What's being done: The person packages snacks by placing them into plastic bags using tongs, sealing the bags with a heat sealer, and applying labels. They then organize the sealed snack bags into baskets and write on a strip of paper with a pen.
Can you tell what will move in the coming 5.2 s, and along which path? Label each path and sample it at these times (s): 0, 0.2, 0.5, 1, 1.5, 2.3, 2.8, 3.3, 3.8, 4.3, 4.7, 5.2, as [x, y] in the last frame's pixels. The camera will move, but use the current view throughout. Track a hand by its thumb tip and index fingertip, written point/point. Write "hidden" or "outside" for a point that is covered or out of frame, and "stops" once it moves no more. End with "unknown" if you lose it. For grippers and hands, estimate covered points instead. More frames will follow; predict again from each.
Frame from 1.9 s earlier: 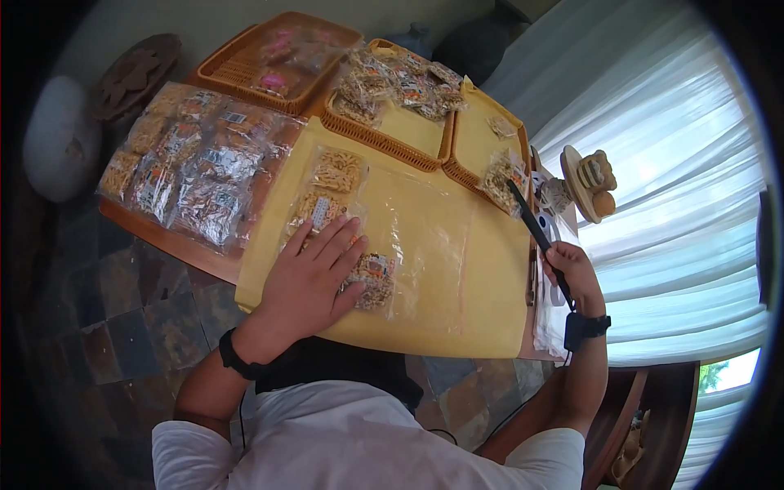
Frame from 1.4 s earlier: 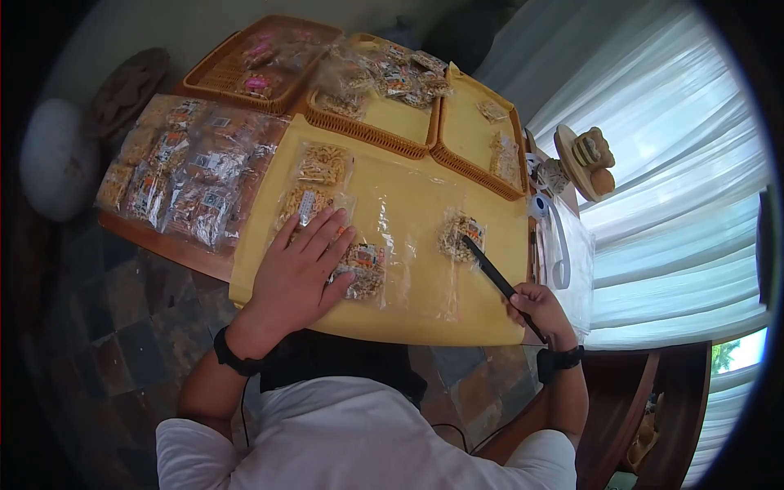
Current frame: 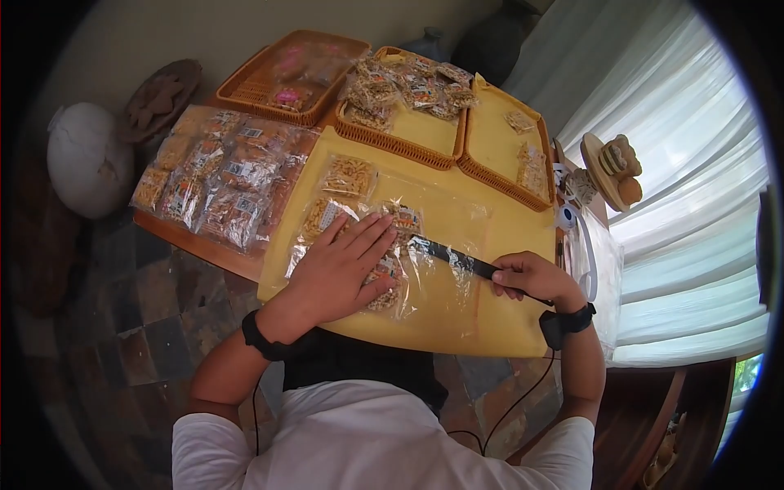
black tongs: [475, 266] [480, 265] [462, 268] [461, 227] [454, 231] [493, 258] [511, 173] [481, 129] [464, 125] [466, 131] [542, 215] [528, 317]
small snack packet with colourful label: hidden hidden hidden hidden hidden hidden hidden hidden [398, 99] [409, 96] [495, 162] [486, 271]
right hand: [491, 276]/[494, 289] [505, 277]/[508, 289] [482, 280]/[483, 287] [476, 247]/[481, 235] [475, 247]/[466, 228] [512, 278]/[518, 260] [523, 176]/[526, 199] [480, 126]/[489, 149] [472, 125]/[481, 140] [467, 133]/[471, 147] [548, 225]/[547, 238] [535, 327]/[536, 340]

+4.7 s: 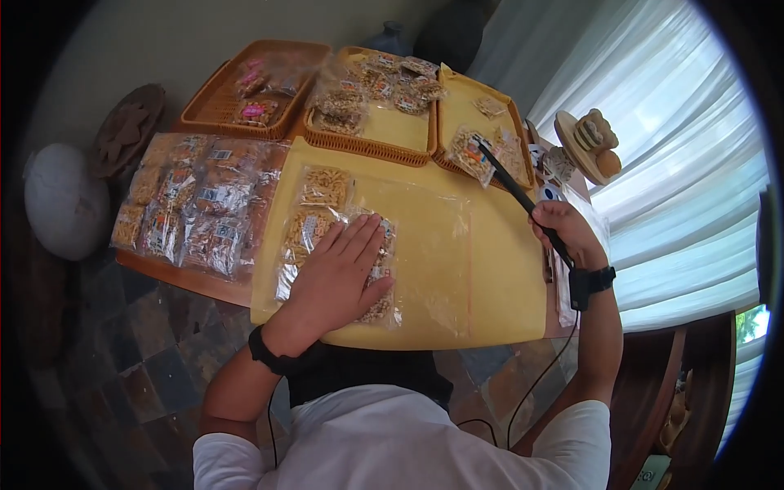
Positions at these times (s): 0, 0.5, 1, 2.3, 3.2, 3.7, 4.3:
black tongs: [524, 200] [522, 302] [478, 273] [451, 226] [451, 228] [462, 218] [462, 217]
small snack packet with colourful label: [472, 154] [475, 264] [421, 239] [361, 190] [368, 201] [362, 193] [362, 193]
left hand: [389, 281]/[378, 228] [388, 279]/[379, 228] [389, 282]/[390, 227] [366, 264]/[374, 219] [371, 269]/[377, 221] [373, 270]/[379, 222] [373, 262]/[378, 207]
right hand: [532, 210]/[532, 222] [530, 311]/[533, 323] [489, 281]/[490, 295] [463, 237]/[468, 249] [453, 242]/[456, 229] [478, 233]/[480, 218] [471, 234]/[473, 216]

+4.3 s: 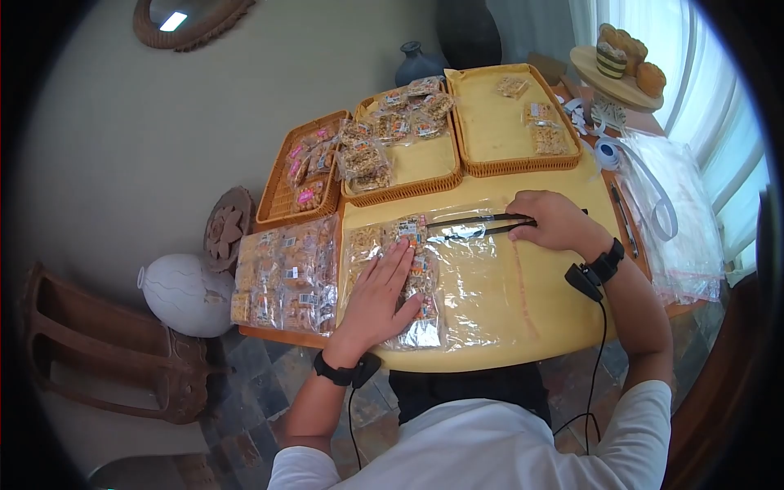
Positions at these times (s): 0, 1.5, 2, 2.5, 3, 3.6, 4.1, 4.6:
black tongs: [500, 224] [313, 174] [298, 194] [299, 183] [298, 186] [304, 188] [311, 191] [545, 250]
snack packet with pink label: hidden [198, 255] [198, 255] [198, 255] [222, 230] [235, 209] [229, 204] [424, 206]
right hand: [513, 239]/[513, 218] [305, 175]/[319, 179] [290, 190]/[303, 198] [294, 184]/[306, 186] [290, 186]/[300, 191] [299, 190]/[305, 197] [308, 193]/[321, 200] [550, 262]/[562, 277]

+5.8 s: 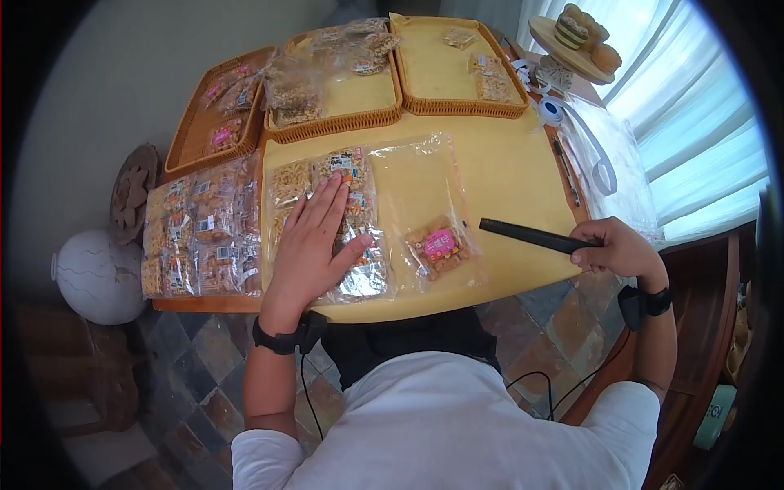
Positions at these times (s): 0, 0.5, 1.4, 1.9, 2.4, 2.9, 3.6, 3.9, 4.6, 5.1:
black tongs: [549, 240] [530, 258] [492, 215] [511, 238] [526, 185] [451, 120] [255, 93] [241, 95] [240, 100] [243, 111]
right hand: [572, 263]/[576, 263] [551, 271]/[555, 254] [517, 236]/[519, 209] [534, 259]/[536, 234] [545, 214]/[553, 197] [468, 135]/[464, 138] [258, 88]/[288, 85] [238, 88]/[264, 83] [234, 91]/[259, 88] [243, 106]/[265, 109]

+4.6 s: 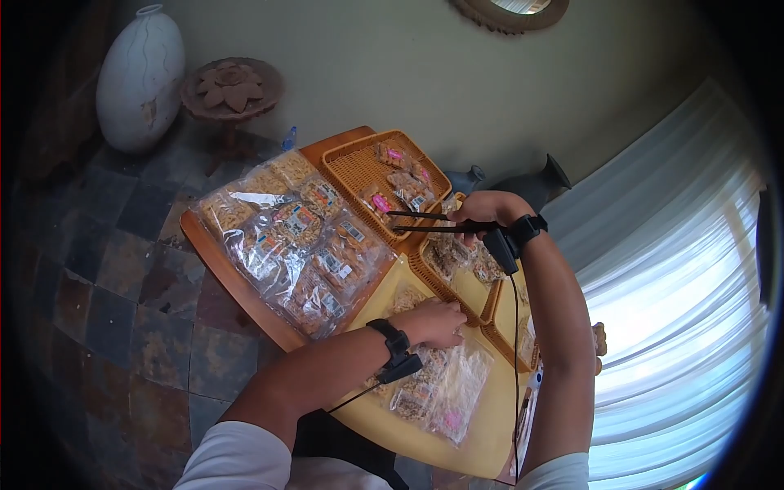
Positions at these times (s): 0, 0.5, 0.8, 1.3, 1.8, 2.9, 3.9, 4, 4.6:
black tongs: [443, 224] [431, 228] [420, 220] [409, 213] [427, 223] [501, 448] [494, 444] [502, 442] [501, 425]
snack packet with pink label: [380, 203] [380, 203] [368, 188] [362, 175] [377, 163] [514, 406] [502, 388] stops
large clear plastic bag: [431, 363] [431, 363] [431, 363] [431, 363] [431, 363] [458, 385] stops
left hand: [458, 343]/[460, 322] [457, 344]/[458, 324] [457, 344]/[459, 322] [457, 344]/[458, 324] [455, 341]/[460, 321] [492, 388]/[498, 384] [498, 380]/[499, 375] stops
right hand: [449, 216]/[461, 237] [437, 228]/[443, 248] [427, 219]/[432, 238] [409, 218]/[413, 231] [430, 228]/[431, 240] [500, 459]/[495, 468] [500, 459]/[494, 467] [506, 458]/[500, 466] [503, 443]/[500, 447]

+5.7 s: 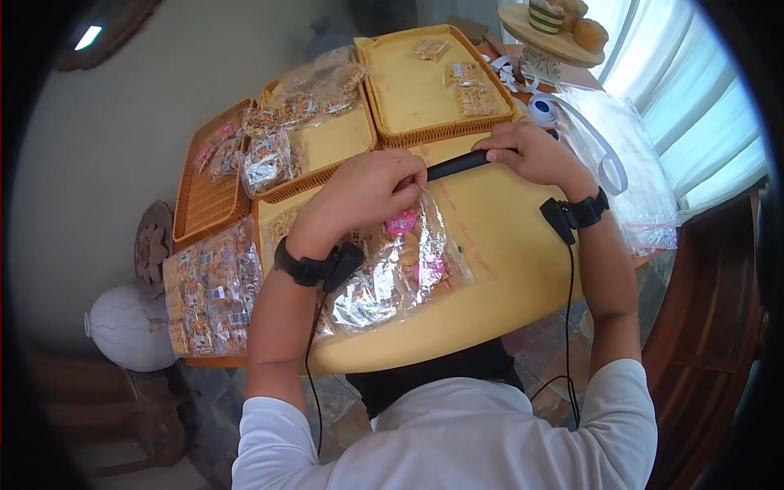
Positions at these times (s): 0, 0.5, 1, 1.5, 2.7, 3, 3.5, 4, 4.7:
black tongs: [472, 159] [470, 165] [495, 164] [491, 190] [467, 164] [489, 143] [347, 88] [233, 119] [231, 147]
large clear plastic bag: [374, 252] [373, 253] [372, 252] [373, 252] [359, 258] [352, 258] stops
brown snack packet with barcode label: [225, 157] [225, 157] [225, 157] [225, 157] [225, 157] [225, 157] [225, 157] [225, 157] [224, 196]
left hand: [412, 189]/[413, 184] [416, 189]/[417, 183] [414, 188]/[416, 183] [414, 189]/[414, 182] [411, 189]/[422, 161] [361, 206]/[365, 183] [332, 202]/[335, 185] [326, 196]/[331, 183] [325, 196]/[331, 184]
right hand: [486, 159]/[476, 152] [478, 158]/[471, 154] [519, 155]/[512, 153] [514, 175]/[506, 173] [489, 158]/[480, 150] [519, 140]/[513, 136] [344, 70]/[357, 95] [233, 112]/[253, 95] [228, 136]/[249, 116]

